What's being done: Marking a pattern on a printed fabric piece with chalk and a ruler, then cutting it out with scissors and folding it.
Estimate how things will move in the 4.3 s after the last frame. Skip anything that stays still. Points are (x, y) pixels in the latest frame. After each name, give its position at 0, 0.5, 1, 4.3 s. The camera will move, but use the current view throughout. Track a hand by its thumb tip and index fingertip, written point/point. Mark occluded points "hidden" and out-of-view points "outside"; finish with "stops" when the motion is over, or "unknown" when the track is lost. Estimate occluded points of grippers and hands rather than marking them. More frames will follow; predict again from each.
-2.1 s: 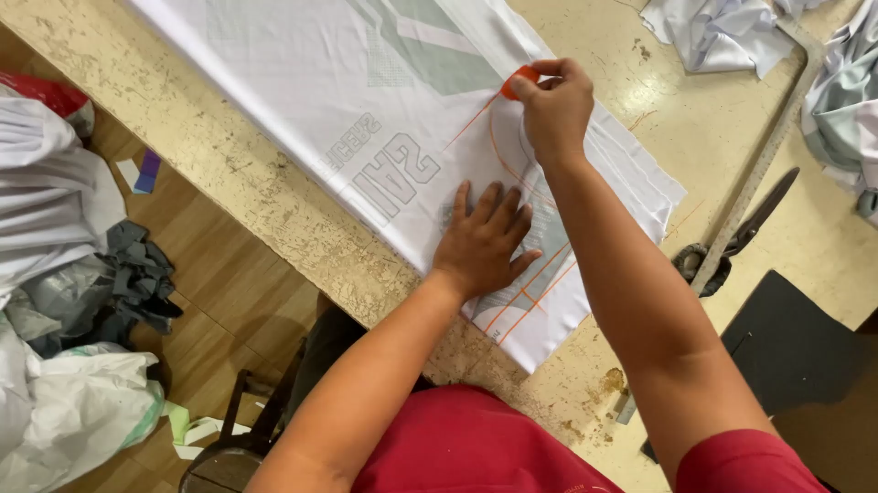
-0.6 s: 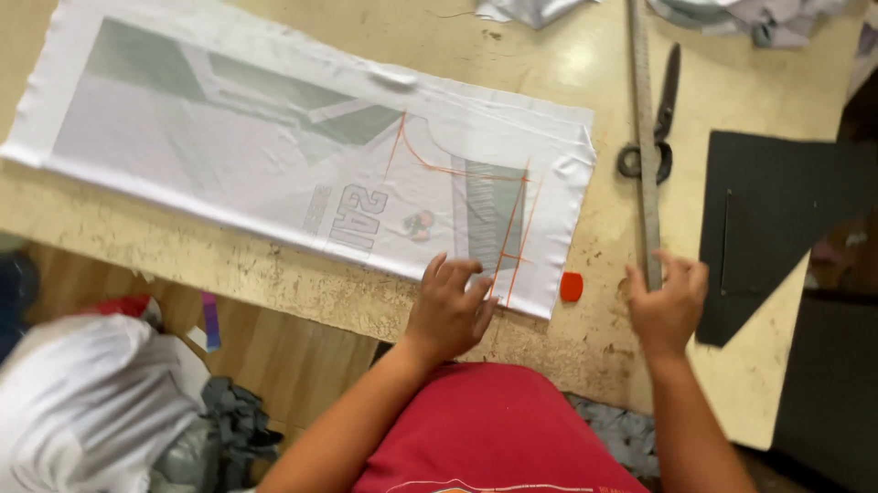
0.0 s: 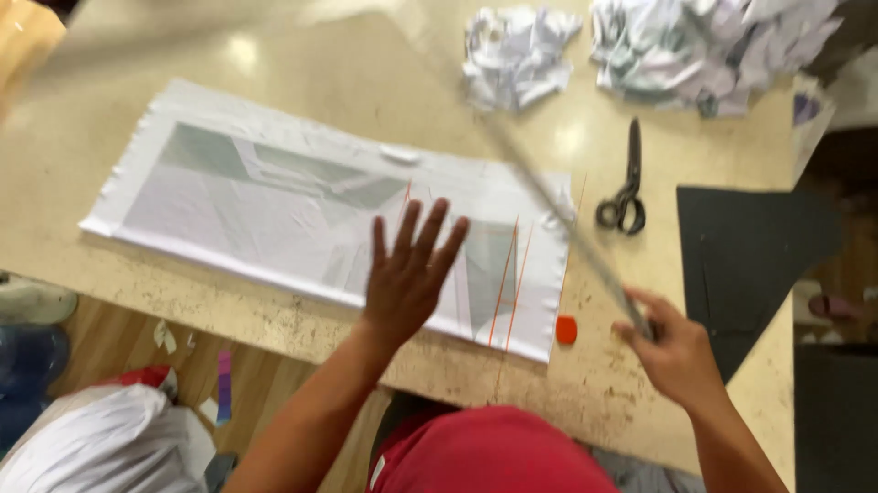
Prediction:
metal L-shaped ruler: (501, 144) (337, 293) (310, 154) (513, 259)
left hand: (430, 252)/(461, 220) (297, 304)/(312, 293) (388, 348)/(387, 344) (502, 310)/(494, 306)
right hand: (619, 327)/(628, 290) (755, 289)/(758, 285) (583, 331)/(594, 320) unknown

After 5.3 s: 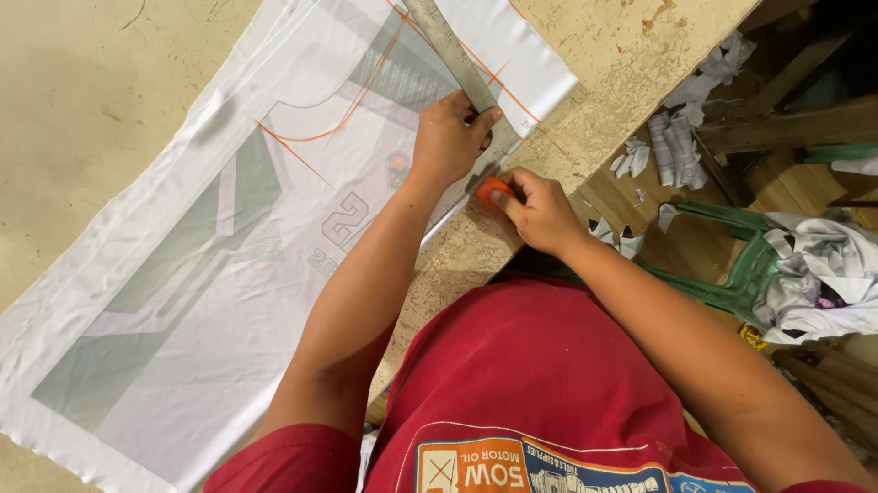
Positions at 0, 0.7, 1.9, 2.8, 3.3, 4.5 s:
orange tailor's chalk: (492, 193) (485, 190) (594, 221) (479, 190) (478, 192) (477, 169)
metal L-shaped ruler: (456, 62) (452, 60) (54, 32) (109, 15) stops
left hand: (495, 112)/(485, 116) (496, 112)/(486, 115) outside (462, 220)/(462, 209) (472, 222)/(467, 201) (473, 219)/(463, 199)
right hand: (490, 196)/(496, 194) (479, 196)/(487, 184) (594, 219)/(594, 222) (480, 193)/(469, 173) (479, 196)/(467, 178) (479, 169)/(473, 150)

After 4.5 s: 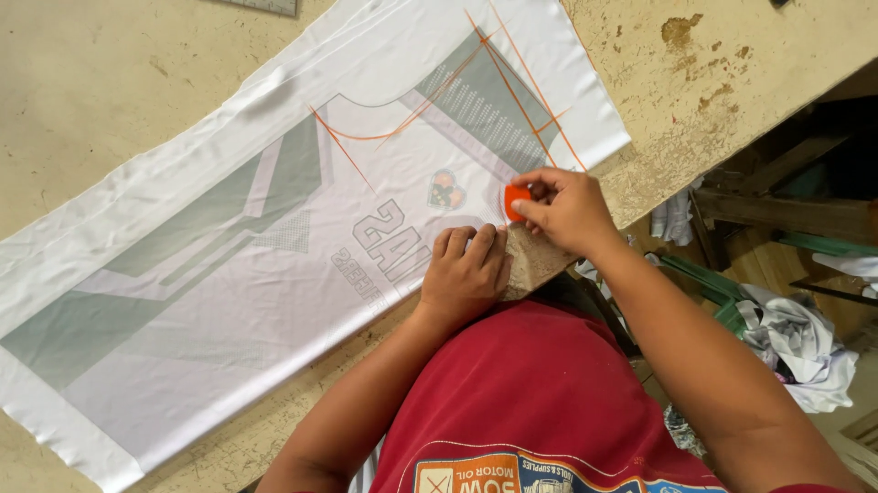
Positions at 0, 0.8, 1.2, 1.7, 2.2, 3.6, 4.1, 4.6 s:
orange tailor's chalk: (517, 203) (514, 183) (595, 115) (593, 161) (563, 163) hidden (692, 52) (692, 52)
large black scissors: hidden hidden hidden hidden hidden outside outside (660, 11)
left hand: (507, 253)/(502, 232) (507, 256)/(500, 232) (506, 258)/(500, 234) (523, 242)/(510, 225) (553, 229)/(553, 189) (562, 227)/(553, 192) (581, 207)/(573, 196) (565, 199)/(560, 192)
right hand: (519, 204)/(517, 183) (512, 182)/(520, 167) (605, 110)/(618, 112) (587, 164)/(591, 165) (562, 167)/(556, 143) outside/(696, 13) outside (647, 66)/(666, 65)

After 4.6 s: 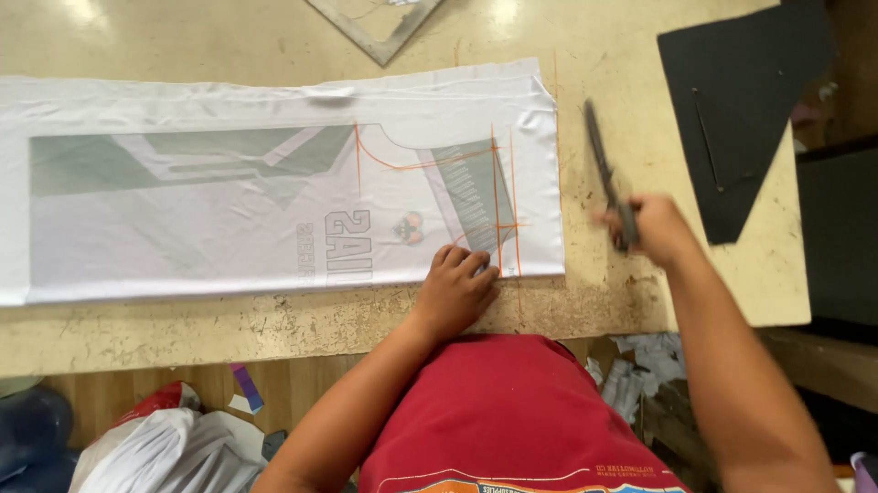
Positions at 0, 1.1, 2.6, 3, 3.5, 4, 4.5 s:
large black scissors: (610, 185) (526, 381) (522, 371) (512, 353) (506, 338) stops
left hand: (494, 283)/(494, 275) (483, 268)/(478, 265) (485, 268)/(479, 266) (485, 270)/(481, 267) (480, 273)/(486, 268) (495, 202)/(493, 198) (496, 202)/(505, 184)
right hand: (591, 218)/(607, 227) (504, 423)/(514, 431) (499, 414)/(507, 425) (491, 391)/(507, 404) (485, 381)/(505, 388) (481, 381)/(499, 386) (475, 383)/(494, 388)

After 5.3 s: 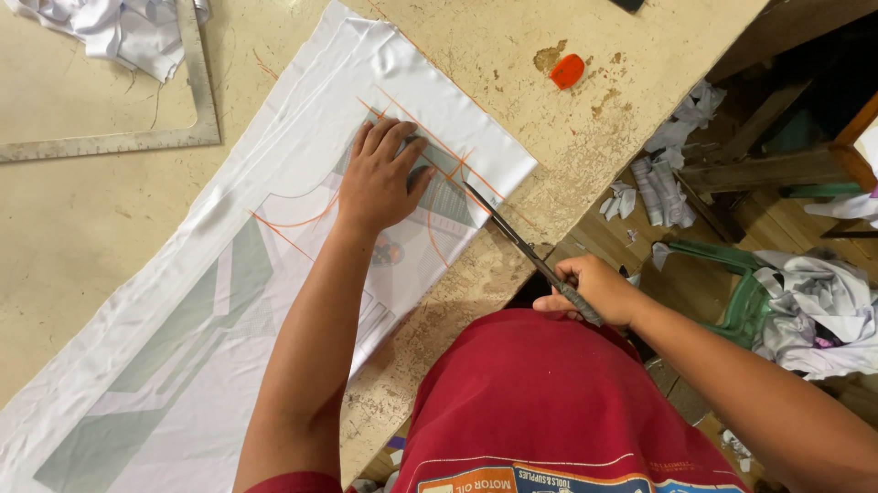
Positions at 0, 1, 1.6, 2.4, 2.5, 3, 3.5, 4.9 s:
large black scissors: (535, 257) (509, 242) (520, 251) (565, 280) (558, 278) (523, 257) (501, 246) (478, 243)
white printed jersey fabric: (254, 288) (254, 288) (254, 288) (248, 292) (246, 291) (248, 290) (245, 293) (247, 312)
left hand: (435, 167)/(424, 142) (430, 166)/(423, 144) (422, 162)/(422, 145) (470, 233)/(461, 230) (469, 231)/(462, 228) (458, 226)/(456, 224) (461, 240)/(459, 233) (449, 239)/(456, 234)
right hand: (540, 310)/(560, 304) (507, 293)/(530, 286) (522, 306)/(546, 298) (581, 336)/(596, 332) (574, 335)/(590, 331) (527, 308)/(543, 307) (492, 299)/(525, 293) (456, 286)/(480, 294)

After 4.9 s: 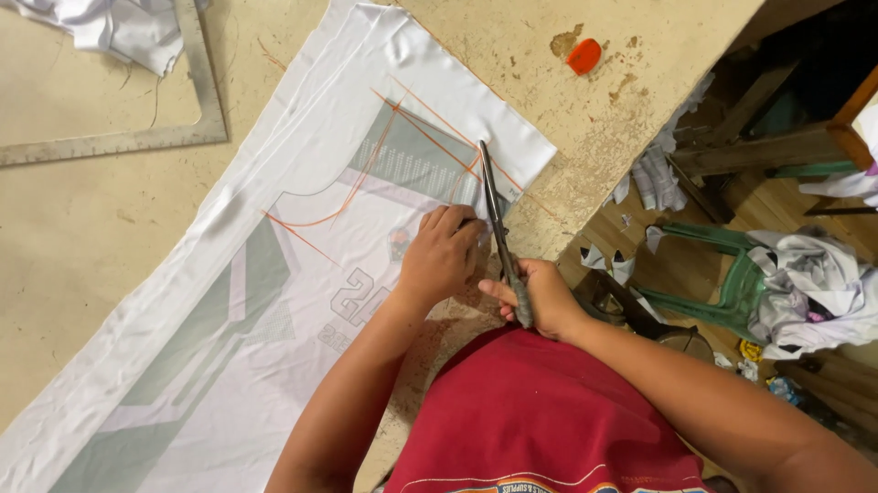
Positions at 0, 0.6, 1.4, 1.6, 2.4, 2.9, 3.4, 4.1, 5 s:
large black scissors: (501, 237) (546, 183) (527, 170) (505, 157) (468, 141) (572, 136) (636, 169) (539, 94) (435, 33)
white printed jersey fabric: (261, 294) (261, 294) (261, 294) (261, 294) (261, 294) (261, 294) (311, 302) (289, 309) (289, 309)
left hand: (474, 234)/(481, 229) (486, 236)/(482, 238) (514, 238)/(492, 233) (514, 238)/(491, 234) (515, 238)/(493, 235) (515, 202)/(500, 204) (486, 156)/(482, 152) (516, 199)/(464, 177) (536, 194)/(466, 166)
right hand: (481, 281)/(504, 288) (566, 229)/(580, 218) (550, 220)/(571, 203) (528, 204)/(551, 187) (491, 187)/(514, 170) (600, 168)/(604, 172) (661, 203)/(661, 211) (585, 122)/(592, 104) outside

